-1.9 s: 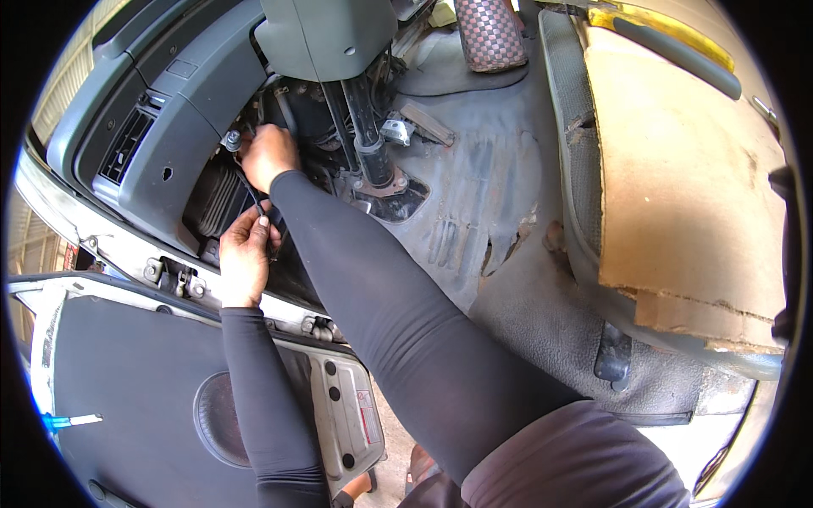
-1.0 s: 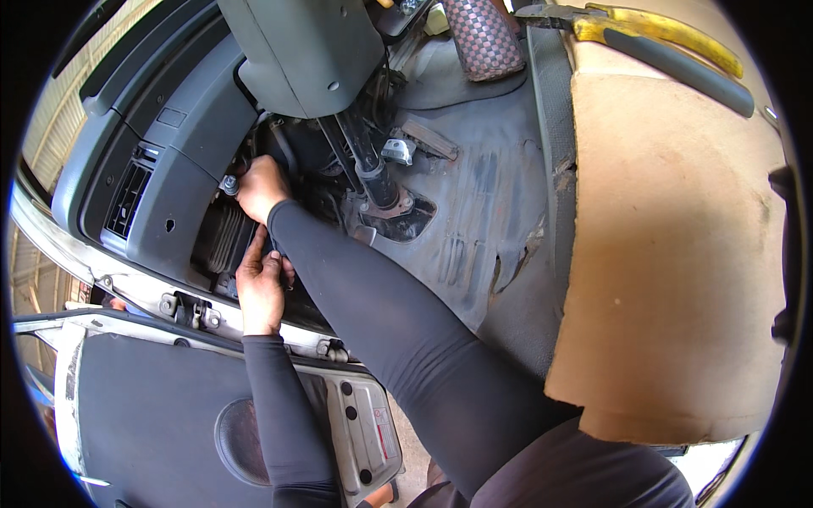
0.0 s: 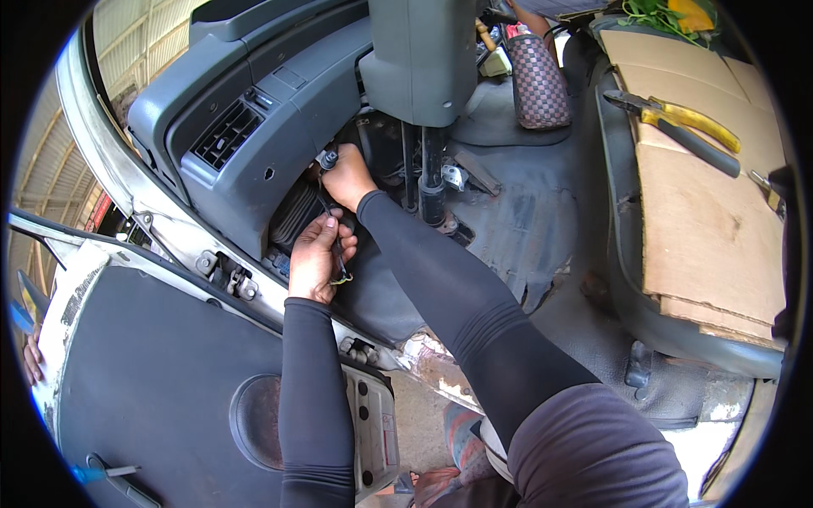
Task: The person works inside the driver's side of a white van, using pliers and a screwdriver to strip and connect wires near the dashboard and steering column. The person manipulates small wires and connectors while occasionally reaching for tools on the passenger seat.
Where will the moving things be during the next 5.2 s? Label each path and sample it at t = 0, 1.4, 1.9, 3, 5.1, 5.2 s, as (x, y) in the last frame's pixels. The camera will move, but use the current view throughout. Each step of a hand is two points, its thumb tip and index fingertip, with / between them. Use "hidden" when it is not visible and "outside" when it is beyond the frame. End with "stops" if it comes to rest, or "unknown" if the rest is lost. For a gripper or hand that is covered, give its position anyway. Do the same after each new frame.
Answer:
left hand: (328, 222)/(337, 218) (344, 240)/(350, 239) (322, 232)/(330, 229) (323, 232)/(334, 226) (333, 242)/(338, 230) (336, 242)/(340, 230)
right hand: (314, 173)/(310, 169) (290, 187)/(291, 178) (303, 174)/(307, 177) (311, 170)/(305, 170) (289, 184)/(285, 185) (291, 185)/(290, 184)

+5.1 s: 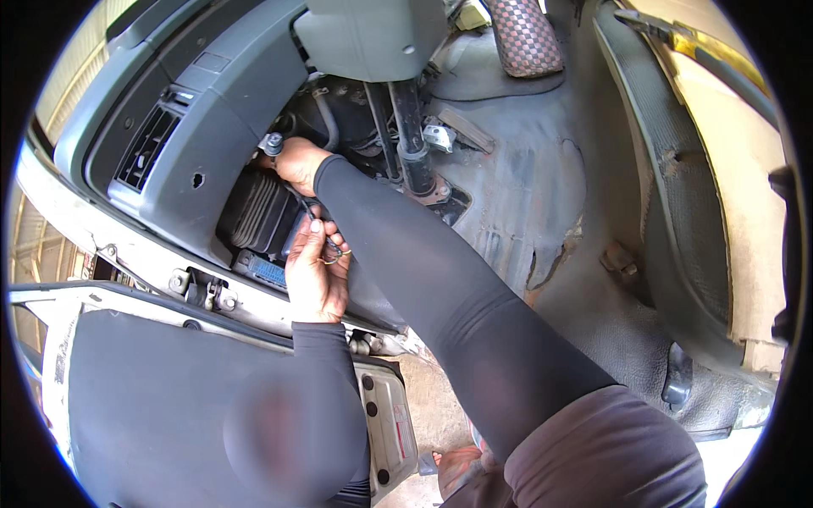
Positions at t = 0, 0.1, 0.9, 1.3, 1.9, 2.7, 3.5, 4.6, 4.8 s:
black cable with colored wire ends: (325, 236) (323, 236) (336, 233) (334, 233) (334, 236) (332, 234) (340, 226) (320, 227) (307, 235)
left hand: (308, 222)/(313, 207) (312, 222)/(315, 207) (321, 220)/(324, 203) (321, 222)/(324, 205) (323, 222)/(322, 206) (322, 223)/(326, 209) (342, 230)/(340, 211) (325, 226)/(323, 207) (313, 239)/(313, 221)
right hand: (257, 165)/(254, 167) (261, 166)/(260, 165) (261, 148)/(249, 143) (261, 153)/(250, 146) (256, 154)/(244, 148) (268, 152)/(262, 153) (310, 146)/(307, 151) (319, 133)/(313, 140) (323, 146)/(318, 153)

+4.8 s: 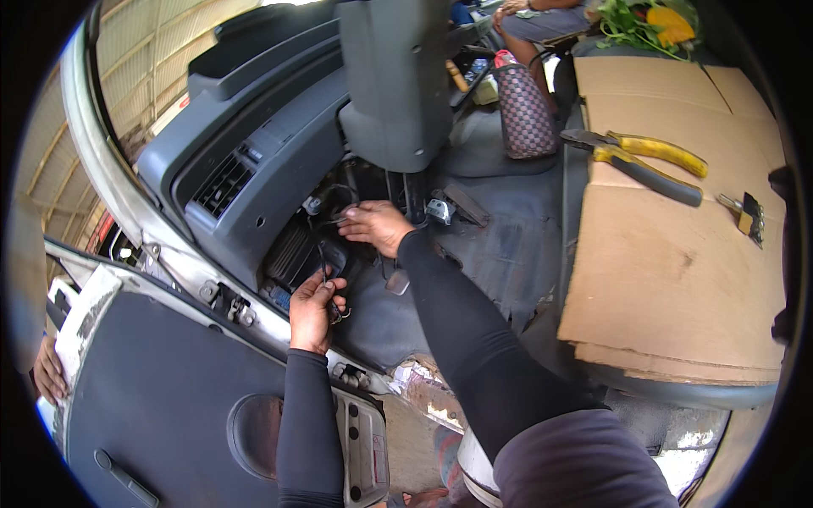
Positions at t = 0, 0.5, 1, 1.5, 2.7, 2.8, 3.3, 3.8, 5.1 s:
black cable with colored wire ends: (325, 279) (330, 283) (331, 281) (331, 280) (327, 282) (328, 281) (333, 283) (333, 284) (347, 290)
left hand: (330, 283)/(331, 268) (332, 287)/(330, 273) (336, 289)/(330, 274) (336, 289)/(331, 272) (334, 289)/(328, 272) (333, 291)/(327, 272) (338, 294)/(332, 277) (338, 294)/(333, 277) (348, 301)/(341, 289)
right hand: (348, 209)/(343, 213) (352, 197)/(353, 206) (335, 225)/(325, 210) (325, 218)/(320, 220) (350, 213)/(347, 220) (346, 218)/(348, 223) (345, 209)/(339, 209) (349, 205)/(345, 211) (334, 213)/(334, 219)

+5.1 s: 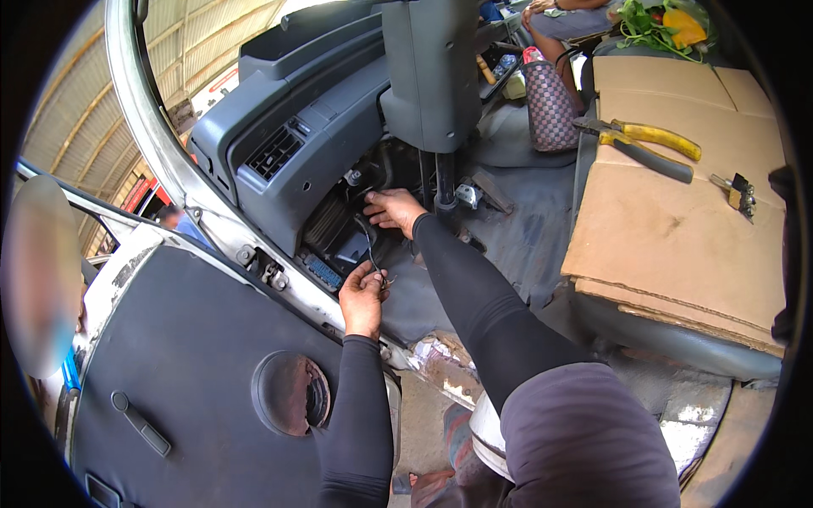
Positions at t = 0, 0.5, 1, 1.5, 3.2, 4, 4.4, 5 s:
black cable with colored wire ends: (375, 264) (379, 253) hidden hidden hidden hidden (405, 240) (373, 258)
blue-handled screwdriver: (70, 368) (70, 368) (70, 368) (140, 402) (412, 349) (531, 234) stops
left hand: (375, 273)/(369, 262) (384, 259)/(379, 252) (402, 347)/(396, 329) outside/(403, 498) outside outside (425, 507)/(429, 506) (433, 427)/(432, 420)
right hand: (367, 192)/(366, 198) (363, 193)/(362, 201) (367, 204)/(377, 195) (213, 314)/(194, 289) (449, 333)/(459, 311) (458, 327)/(453, 305) (414, 217)/(417, 223) (367, 184)/(364, 189)

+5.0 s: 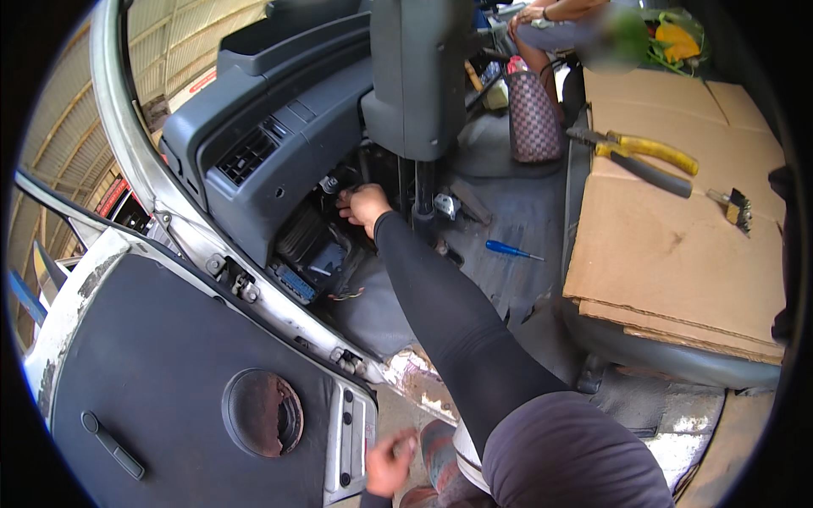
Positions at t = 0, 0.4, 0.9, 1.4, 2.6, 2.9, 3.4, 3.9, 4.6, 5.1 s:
black cable with colored wire ends: (347, 269) (336, 250) (340, 261) (336, 261) (328, 262) (326, 266) (339, 275) (365, 269) (380, 258) (367, 268)
left hand: (413, 443)/(411, 435) (345, 257)/(331, 261) (341, 272)/(343, 272) (340, 272)/(340, 268) (333, 276)/(335, 269) (331, 278)/(332, 270) (345, 283)/(352, 282) (418, 472)/(413, 468) (434, 458)/(431, 452) (356, 280)/(385, 281)
right hand: (342, 192)/(338, 197) (346, 193)/(342, 203) (352, 198)/(347, 202) (342, 202)/(336, 207) (361, 190)/(350, 207) (360, 196)/(347, 209) (363, 196)/(351, 209) (339, 220)/(337, 223) (376, 247)/(399, 248) (379, 264)/(394, 264)

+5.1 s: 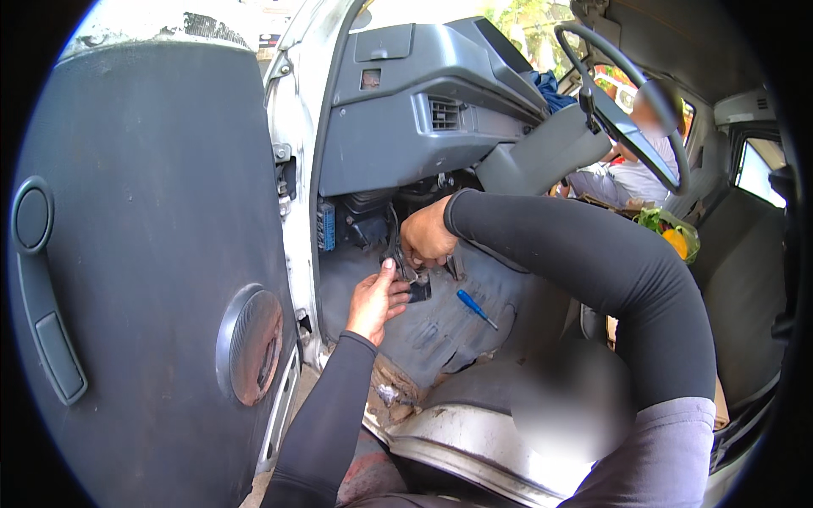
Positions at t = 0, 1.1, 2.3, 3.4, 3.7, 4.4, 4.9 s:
black cable with colored wire ends: (401, 258) (410, 274) (402, 271) (403, 268) stops
left hand: (392, 261)/(399, 276) (411, 292)/(408, 286) (401, 277)/(397, 273) (388, 284)/(390, 278) (382, 284)/(383, 278) (379, 293)/(379, 275) (375, 289)/(376, 276)
right hand: (419, 262)/(425, 268) (419, 291)/(426, 301) (412, 288)/(417, 293) (434, 266)/(435, 265) (431, 266)/(435, 265) (448, 273)/(434, 263) (430, 262)/(429, 261)

